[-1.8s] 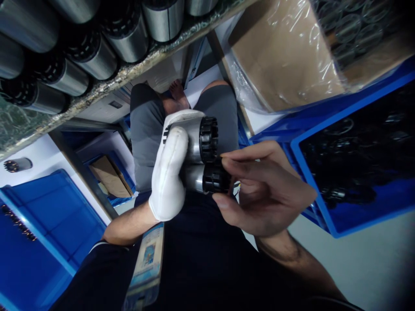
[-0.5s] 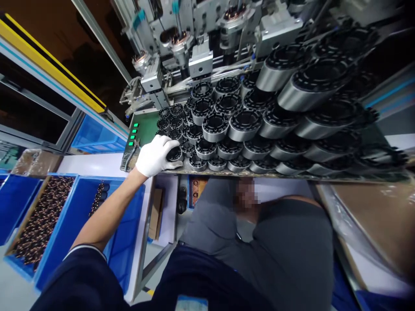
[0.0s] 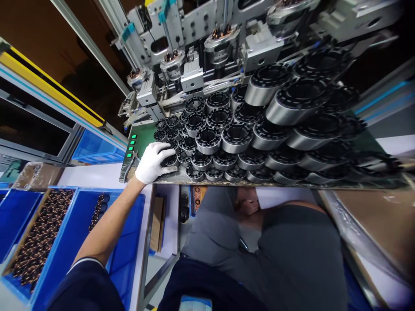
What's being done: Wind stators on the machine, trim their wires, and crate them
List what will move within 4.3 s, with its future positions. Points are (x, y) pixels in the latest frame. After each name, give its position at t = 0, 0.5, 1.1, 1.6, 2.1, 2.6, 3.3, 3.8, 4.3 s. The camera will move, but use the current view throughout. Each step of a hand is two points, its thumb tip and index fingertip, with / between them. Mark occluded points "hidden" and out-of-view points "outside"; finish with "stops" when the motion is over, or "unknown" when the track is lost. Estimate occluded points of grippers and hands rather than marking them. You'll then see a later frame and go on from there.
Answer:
pair of steel stator cores: hidden hidden hidden outside outside (357, 286) (335, 272) (323, 268) (327, 281)
black plastic end cap: hidden hidden hidden hidden hidden outside (387, 303) (365, 296) (361, 308)
left hand: (178, 166)/(174, 151) (255, 261)/(263, 232) outside outside outside (330, 253)/(367, 262) (344, 272)/(347, 251) (324, 276)/(334, 255) outside/(337, 267)

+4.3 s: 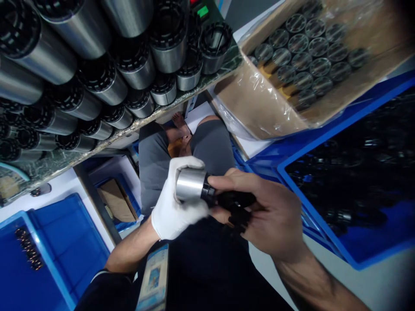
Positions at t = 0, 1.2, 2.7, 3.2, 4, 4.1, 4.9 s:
pair of steel stator cores: (191, 185) (182, 172) hidden (215, 175) (204, 182) (204, 182) (192, 170)
black plastic end cap: (209, 190) (193, 162) hidden hidden hidden hidden hidden
black plastic end cap: (236, 200) (201, 193) hidden hidden hidden hidden hidden
black plastic end cap: hidden hidden hidden (334, 166) (222, 179) (221, 180) (197, 160)
black plastic end cap: hidden (234, 224) (338, 212) (307, 212) (251, 211) (250, 210) (231, 196)
left hand: (212, 211)/(200, 167) (158, 157)/(189, 138) unknown
right hand: (202, 205)/(202, 182) (202, 211)/(201, 193) (302, 180)/(284, 174) (313, 164)/(318, 153) (219, 198)/(228, 166) (216, 198)/(227, 167) (226, 189)/(229, 184)

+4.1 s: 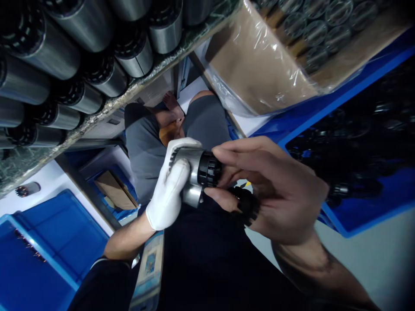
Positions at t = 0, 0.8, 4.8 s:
pair of steel stator cores: (191, 171) (178, 157) hidden
black plastic end cap: (209, 168) (182, 146) hidden
black plastic end cap: (244, 204) (223, 184) hidden
left hand: (176, 156)/(196, 146) (159, 136)/(175, 131) outside
right hand: (206, 189)/(214, 152) (217, 175)/(220, 172) (274, 124)/(275, 119)

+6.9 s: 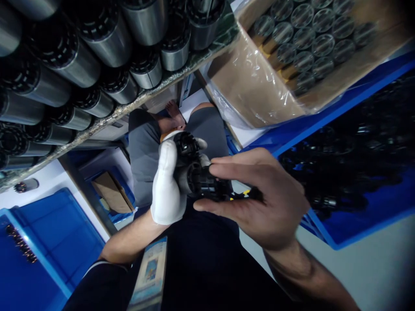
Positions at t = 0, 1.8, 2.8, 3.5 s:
pair of steel stator cores: (185, 162) (205, 166) (210, 176) (197, 172)
black plastic end cap: hidden (303, 156) (231, 172) (210, 167)
black plastic end cap: hidden hidden (271, 187) (250, 179)
left hand: (170, 134)/(189, 138) (196, 146)/(213, 152) (193, 154)/(214, 153) (194, 157)/(204, 151)
right hand: (192, 195)/(201, 168) (291, 148)/(297, 149) (225, 185)/(235, 156) (223, 181)/(230, 153)

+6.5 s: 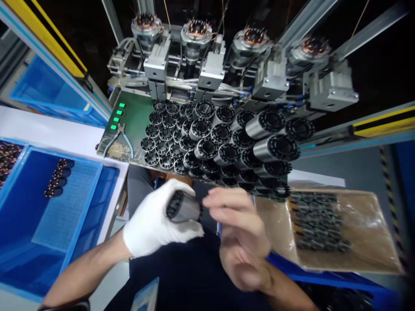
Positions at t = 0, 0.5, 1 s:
pair of steel stator cores: (183, 207) (174, 113) (179, 115)
left hand: (202, 225)/(191, 194) (176, 125)/(175, 107) (181, 125)/(178, 109)

